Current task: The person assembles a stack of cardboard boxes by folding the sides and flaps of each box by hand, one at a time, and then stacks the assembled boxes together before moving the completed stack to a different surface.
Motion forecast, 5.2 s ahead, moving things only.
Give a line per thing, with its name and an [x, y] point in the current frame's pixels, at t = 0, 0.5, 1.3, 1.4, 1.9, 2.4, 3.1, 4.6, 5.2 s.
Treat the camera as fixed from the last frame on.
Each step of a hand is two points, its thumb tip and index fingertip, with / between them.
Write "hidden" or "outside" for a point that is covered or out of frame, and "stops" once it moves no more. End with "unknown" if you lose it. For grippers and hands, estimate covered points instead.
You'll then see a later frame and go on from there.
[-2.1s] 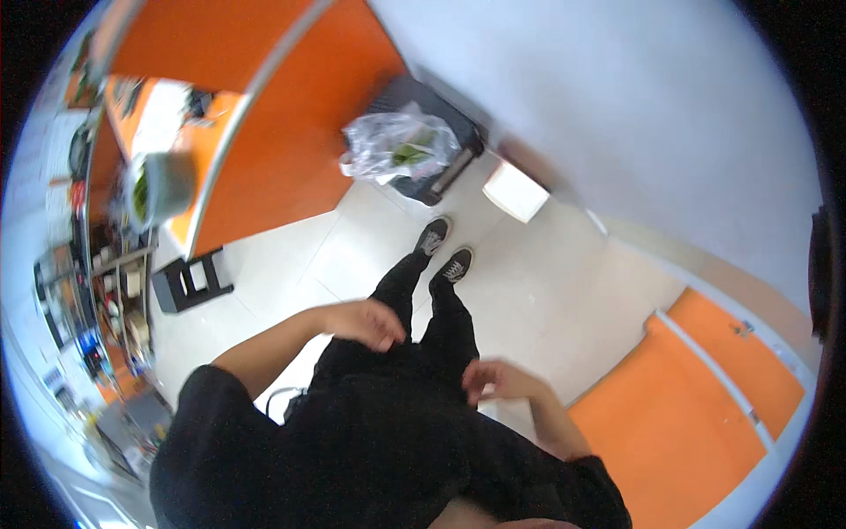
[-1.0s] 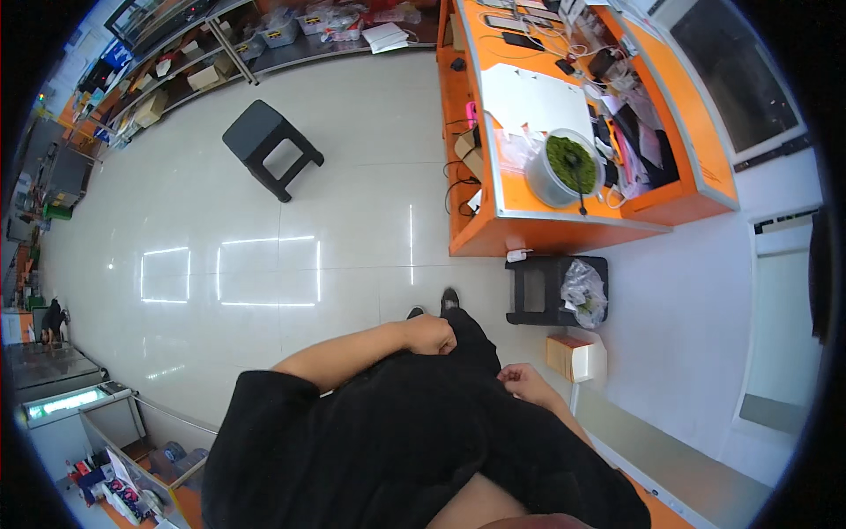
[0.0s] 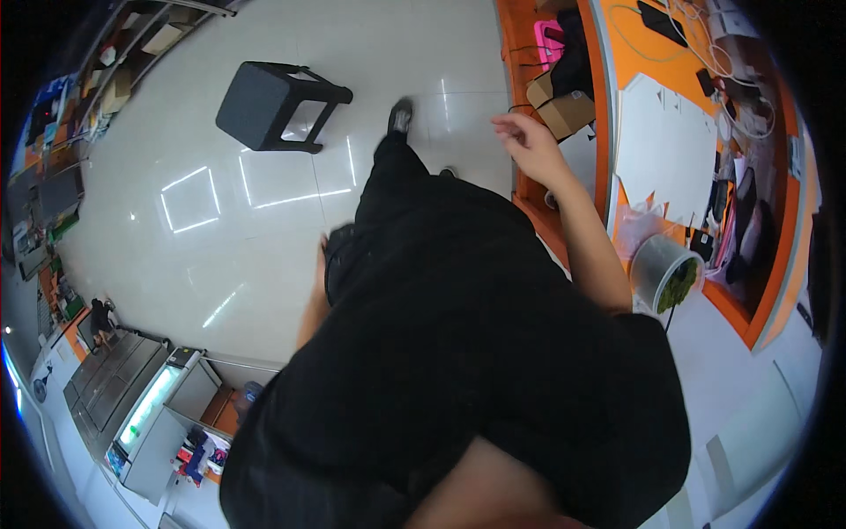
white flat cardboard box blank with printed outside: [665, 148] [665, 148] [665, 148] [665, 148] [660, 150] [649, 145] [750, 121] [718, 109] [741, 121]
left hand: [325, 225]/[350, 224] [413, 77]/[423, 78] outside [623, 11]/[615, 21] [640, 98]/[642, 84] [659, 107]/[649, 95] [711, 54]/[720, 52] [705, 38]/[706, 52] [730, 37]/[703, 35]
right hand: [501, 131]/[494, 118] [494, 125]/[497, 130] [669, 193]/[676, 207] [669, 198]/[679, 231] [662, 196]/[670, 223] [658, 196]/[664, 223] [689, 180]/[700, 203] [711, 167]/[709, 162] [710, 172]/[715, 168]

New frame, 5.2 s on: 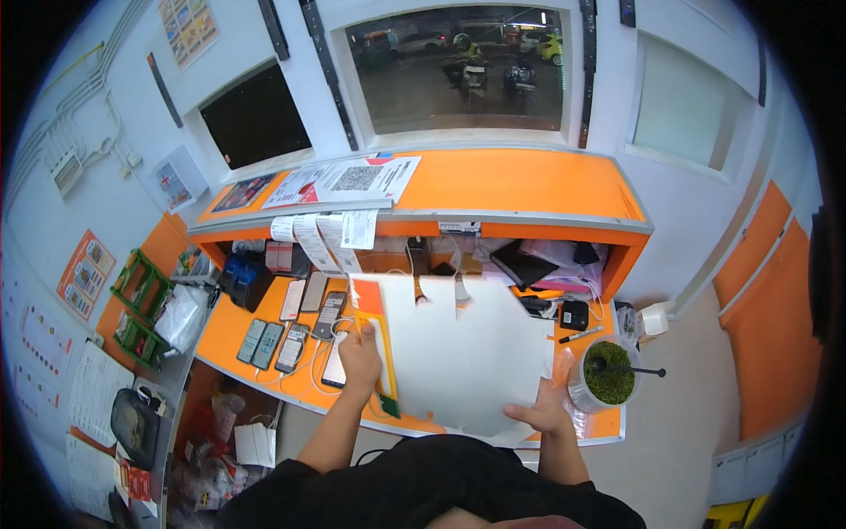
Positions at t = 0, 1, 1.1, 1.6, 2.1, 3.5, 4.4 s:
white flat cardboard box blank with printed outside: [452, 354] [447, 372] [457, 360] [461, 364] [451, 387] [453, 365] [473, 378]
left hand: [367, 318]/[376, 340] [439, 327]/[450, 329] [435, 324]/[446, 324] [408, 349]/[412, 350] [408, 349]/[423, 364] [423, 337]/[428, 339] [444, 417]/[445, 406]
right hand: [506, 399]/[502, 375] [448, 408]/[445, 401] [469, 389]/[469, 376] [513, 375]/[525, 349] [442, 355]/[436, 336] [463, 424]/[449, 396] [456, 405]/[456, 381]

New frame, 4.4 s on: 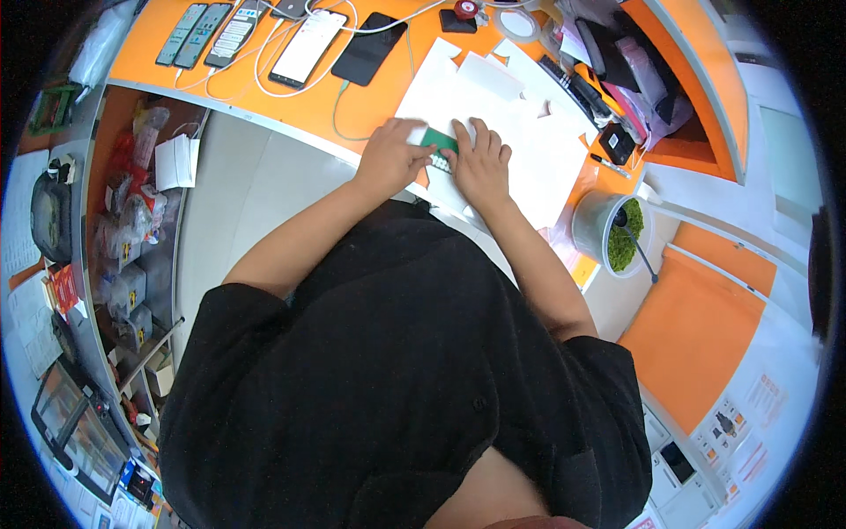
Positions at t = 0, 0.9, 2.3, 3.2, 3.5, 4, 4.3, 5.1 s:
white flat cardboard box blank with printed outside: [486, 130] [471, 140] [485, 148] [490, 149] [479, 136] [481, 148] stops
left hand: [427, 161]/[433, 147] [389, 151]/[384, 141] [397, 155]/[415, 131] [408, 152]/[413, 138] [404, 150]/[415, 130] stops
right hand: [445, 150]/[458, 120] [434, 179]/[439, 165] [415, 86]/[420, 76] [417, 115]/[426, 91] [472, 188]/[490, 143] [497, 238]/[495, 212] [508, 229]/[510, 212] [522, 194]/[522, 182]

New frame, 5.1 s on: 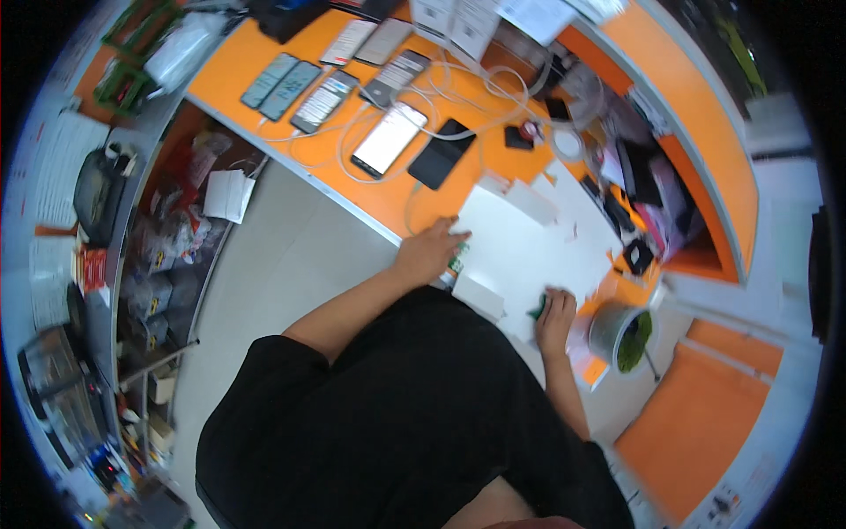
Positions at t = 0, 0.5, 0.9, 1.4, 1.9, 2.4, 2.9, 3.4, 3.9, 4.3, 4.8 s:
right hand: [548, 296]/[549, 285] [532, 324]/[536, 311] [503, 334]/[530, 304] [516, 296]/[519, 285] [520, 284]/[527, 248] [547, 240]/[555, 208] [525, 251]/[546, 221] [548, 226]/[570, 186] [544, 229]/[553, 195] stops

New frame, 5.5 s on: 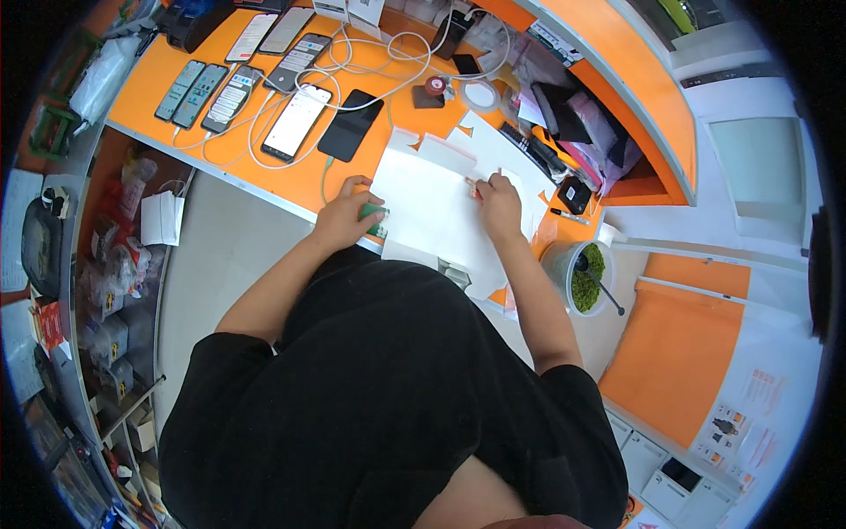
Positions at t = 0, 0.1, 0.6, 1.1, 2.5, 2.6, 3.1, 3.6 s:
left hand: [379, 215]/[377, 204] [378, 214]/[376, 202] [378, 214]/[375, 203] [365, 249]/[386, 207] [403, 156]/[408, 117] [411, 164]/[422, 134] [430, 187]/[435, 177] [391, 129]/[413, 129]
right hand: [475, 195]/[479, 183] [467, 203]/[476, 189] [459, 218]/[476, 182] [440, 283]/[450, 246] [462, 257]/[461, 266] [466, 256]/[466, 263] [461, 260]/[456, 262] [520, 288]/[539, 283]

